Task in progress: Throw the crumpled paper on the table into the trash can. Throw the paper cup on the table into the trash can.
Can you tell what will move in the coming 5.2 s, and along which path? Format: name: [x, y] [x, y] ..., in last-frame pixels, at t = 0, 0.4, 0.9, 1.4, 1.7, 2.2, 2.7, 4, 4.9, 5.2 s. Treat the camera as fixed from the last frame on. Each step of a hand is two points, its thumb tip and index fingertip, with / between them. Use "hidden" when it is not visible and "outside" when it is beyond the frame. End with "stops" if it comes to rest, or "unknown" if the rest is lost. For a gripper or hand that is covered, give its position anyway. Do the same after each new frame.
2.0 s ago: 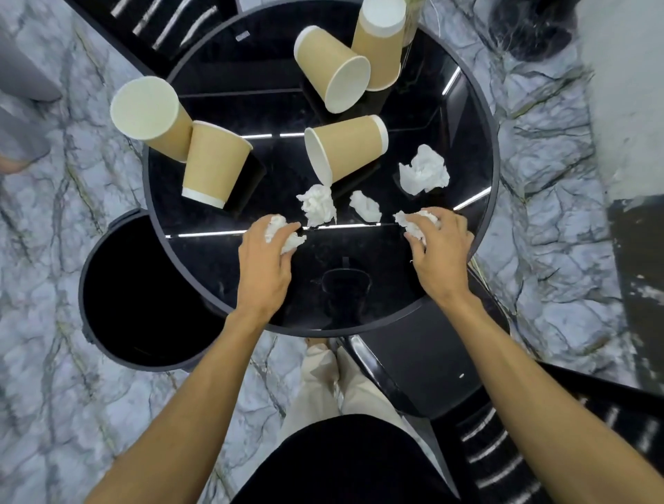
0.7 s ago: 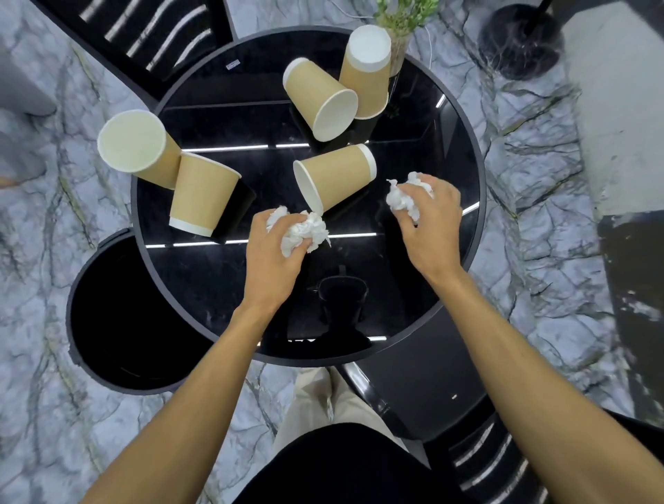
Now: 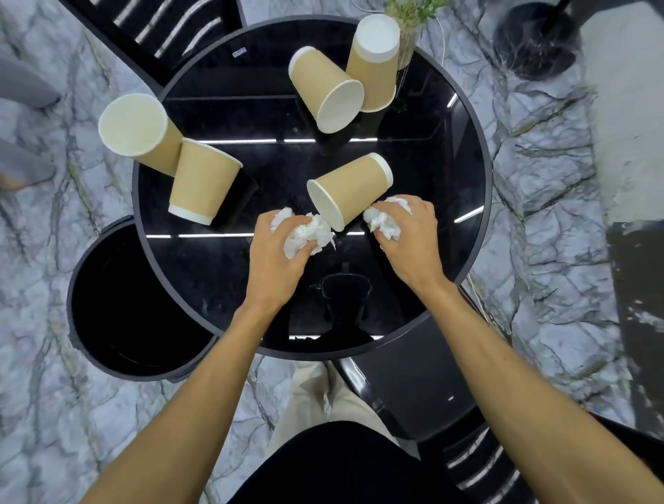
crumpled white paper bunch: [305, 234] [298, 238] [270, 248] [195, 285] [155, 308] [194, 326] stops
crumpled white paper bunch: [385, 218] [378, 219] [358, 217] [260, 241] [201, 265] [220, 286] stops
brown paper cup: [351, 189] [346, 188] [346, 188] [346, 188] [346, 188] [346, 188] [346, 188] [410, 210] [399, 185] [394, 166]
left hand: [311, 240]/[308, 220] [298, 255]/[295, 232] [251, 281]/[243, 259] [126, 336]/[106, 318] [60, 349]/[32, 333] [93, 345]/[67, 328] [134, 314]/[129, 290] [304, 240]/[306, 213] [310, 197]/[308, 168] [315, 128]/[303, 90]
right hand: [375, 226]/[373, 207] [363, 235]/[359, 216] [324, 247]/[320, 234] [161, 301]/[152, 287] [65, 330]/[56, 307] [114, 335]/[105, 304] [167, 299]/[163, 272] [364, 234]/[377, 213] [365, 213]/[371, 197] [357, 179]/[365, 164]

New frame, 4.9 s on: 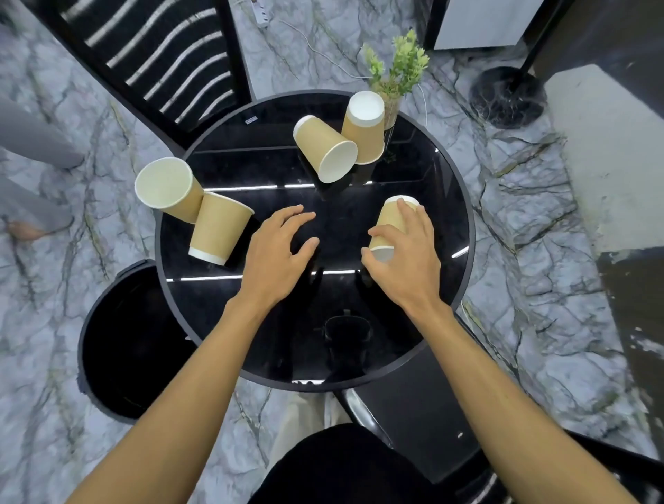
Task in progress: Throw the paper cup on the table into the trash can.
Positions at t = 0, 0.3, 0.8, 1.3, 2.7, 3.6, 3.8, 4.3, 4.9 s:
brown paper cup: [392, 223] [387, 209] [382, 203] [386, 204] [169, 274] [238, 340] stops
brown paper cup: [325, 149] [325, 149] [327, 151] [318, 178] [108, 344] [221, 349] stops
left hand: [314, 237]/[312, 212] [317, 179]/[307, 150] [339, 151]/[317, 114] [332, 184]/[310, 137] [44, 419]/outside [133, 398]/[128, 386] [110, 400]/[109, 385] [114, 377]/[111, 356] [144, 316]/[137, 289]
right hand: [363, 249]/[368, 235] [354, 220]/[360, 207] [345, 194]/[352, 182] [349, 200]/[355, 187] [50, 384]/[48, 360] [151, 367]/[148, 348] [122, 370]/[120, 356] [128, 365]/[125, 346] [194, 302]/[193, 278]

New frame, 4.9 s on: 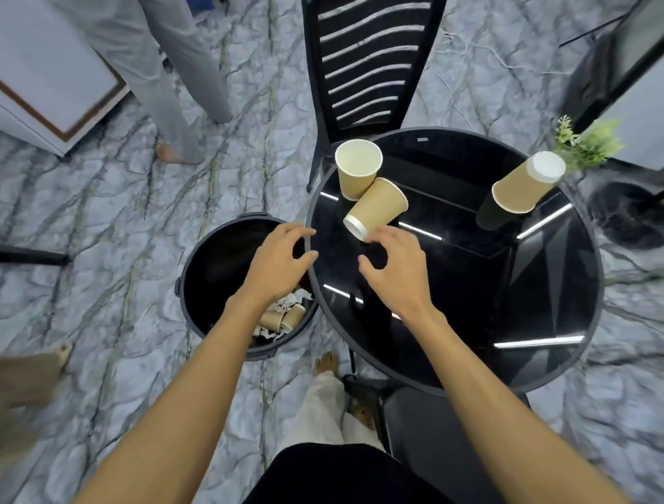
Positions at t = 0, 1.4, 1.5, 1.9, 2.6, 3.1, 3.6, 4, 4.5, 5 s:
brown paper cup: [358, 167] [359, 162] [356, 161] [326, 188] [201, 282] [177, 259] [196, 281] [196, 281] hidden hidden
brown paper cup: [376, 209] [375, 218] [378, 219] [374, 233] [286, 268] [253, 250] [265, 284] stops
left hand: [316, 249]/[314, 227] [372, 177]/[357, 140] [370, 177]/[353, 139] [347, 210]/[325, 162] [228, 298]/[182, 258] [200, 270]/[160, 242] [230, 299]/[211, 282] [218, 295]/[211, 282] [243, 288]/[233, 264] [358, 272]/[353, 244]
right hand: [360, 256]/[365, 238] [356, 222]/[375, 188] [357, 221]/[378, 190] [352, 249]/[374, 206] [257, 308]/[266, 255] [212, 270]/[222, 228] [250, 300]/[253, 275] [245, 285]/[247, 269] [269, 287]/[271, 271] [410, 282]/[412, 267]

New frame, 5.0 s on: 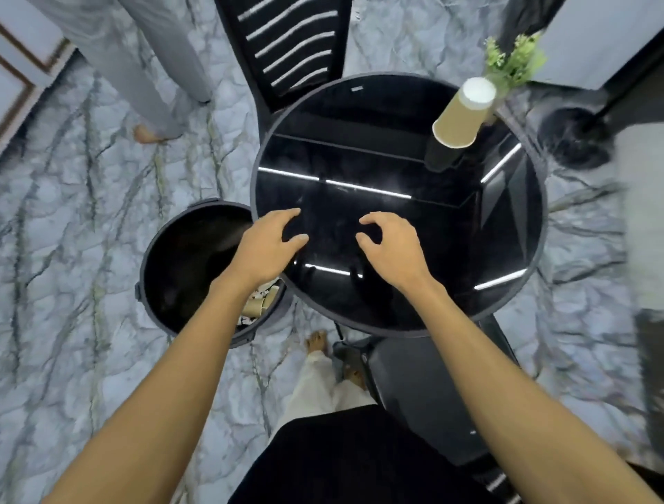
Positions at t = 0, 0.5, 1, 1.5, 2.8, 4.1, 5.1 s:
brown paper cup: [464, 113] [464, 113] [464, 113] [465, 116] [394, 166] [188, 271] hidden
left hand: [307, 233]/[298, 206] [370, 170]/[370, 149] [404, 129]/[404, 109] [404, 139]/[402, 118] [319, 203]/[312, 181] [167, 309]/[159, 298] [235, 217]/[229, 192]
right hand: [360, 233]/[361, 218] [424, 180]/[428, 170] [464, 114]/[488, 96] [455, 101]/[495, 80] [385, 161]/[410, 128] [207, 273]/[210, 244] [277, 213]/[281, 191]

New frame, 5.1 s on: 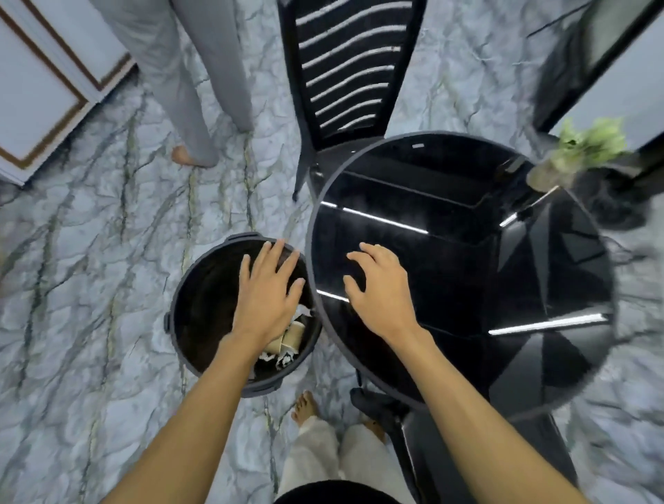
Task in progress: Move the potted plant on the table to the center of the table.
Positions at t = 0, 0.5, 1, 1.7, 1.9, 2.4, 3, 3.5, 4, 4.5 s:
small green potted plant: [569, 158] [569, 158] [569, 158] [571, 155] [570, 153] [560, 160] [529, 194] [484, 220] [477, 224] [477, 225]
left hand: [300, 275]/[294, 246] [451, 262]/[450, 227] [479, 203]/[480, 178] [482, 191]/[481, 171] [483, 191]/[481, 171] [480, 192]/[480, 171] [456, 225]/[454, 201] [422, 249]/[421, 223] stops
right hand: [346, 277]/[350, 253] [510, 287]/[527, 263] [552, 210]/[578, 193] [551, 164]/[587, 162] [553, 158]/[586, 160] [547, 169]/[581, 165] [514, 209]/[552, 199] [470, 237]/[506, 223] [461, 240]/[497, 229] [463, 243]/[498, 232]

